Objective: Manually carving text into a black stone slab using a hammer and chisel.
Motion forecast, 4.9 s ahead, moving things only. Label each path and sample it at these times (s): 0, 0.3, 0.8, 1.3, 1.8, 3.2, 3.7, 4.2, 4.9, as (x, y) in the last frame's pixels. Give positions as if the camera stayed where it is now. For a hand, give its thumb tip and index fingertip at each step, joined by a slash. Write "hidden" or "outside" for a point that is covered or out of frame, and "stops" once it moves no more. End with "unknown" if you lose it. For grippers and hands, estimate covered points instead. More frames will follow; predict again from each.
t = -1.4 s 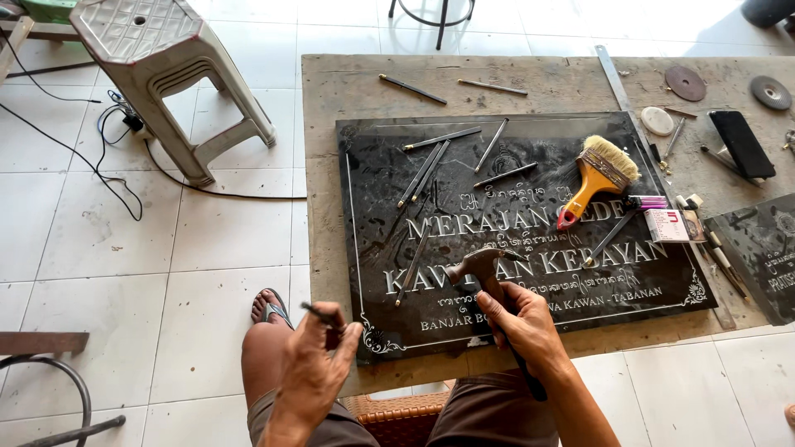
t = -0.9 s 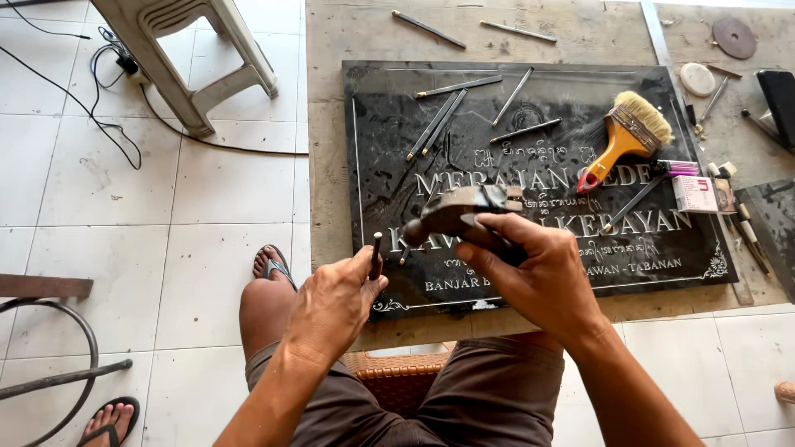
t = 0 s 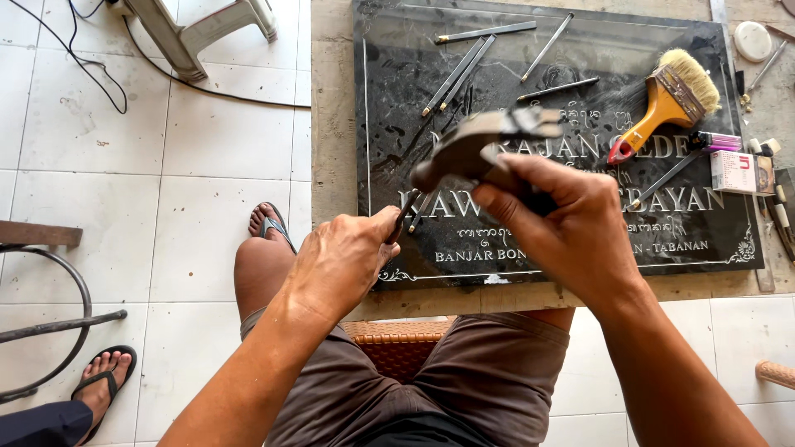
claw hammer with dark handle: (484, 156) (494, 135) (478, 151) (460, 141) (519, 202) (494, 139) (499, 127) (531, 217) (523, 205)
thin metal chisel: (400, 219) (408, 212) (406, 219) (376, 203) (404, 210) (399, 197) (417, 193) (238, 216) (376, 214)
left hand: (393, 251)/(377, 235) (393, 249)/(379, 232) (392, 252)/(382, 236) (374, 237)/(370, 224) (397, 228)/(410, 213) (391, 205)/(408, 217) (410, 203)/(415, 226) (273, 226)/(278, 213) (386, 241)/(380, 228)
right hand: (477, 197)/(478, 170) (481, 177)/(483, 168) (478, 190)/(484, 173) (466, 186)/(467, 161) (510, 213)/(498, 208) (490, 185)/(494, 149) (487, 176)/(491, 140) (527, 223)/(516, 229) (521, 239)/(519, 225)

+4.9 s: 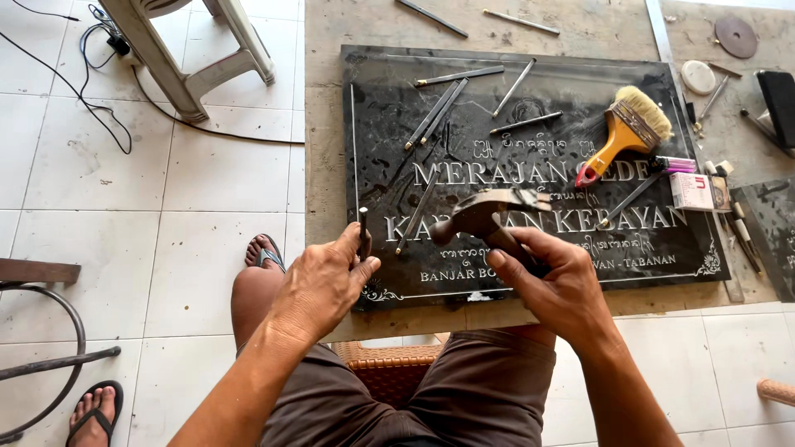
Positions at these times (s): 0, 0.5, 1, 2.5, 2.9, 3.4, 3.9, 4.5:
claw hammer with dark handle: (493, 222) (441, 179) (454, 184) (455, 183) (462, 176) (449, 184) (429, 170) (419, 172)
thin metal chisel: (363, 235) (373, 239) (396, 238) (393, 244) (336, 206) (374, 231) (377, 236) (384, 241)
left hand: (372, 260)/(367, 248) (380, 267)/(362, 253) (386, 271)/(371, 252) (384, 273)/(369, 255) (360, 240)/(349, 229) (379, 266)/(359, 253) (378, 271)/(364, 253) (379, 275)/(367, 257)
right hand: (493, 253)/(492, 240) (451, 231)/(449, 204) (469, 217)/(467, 202) (463, 218)/(459, 202) (464, 215)/(462, 207) (454, 227)/(452, 213) (436, 215)/(437, 191) (432, 207)/(434, 180)

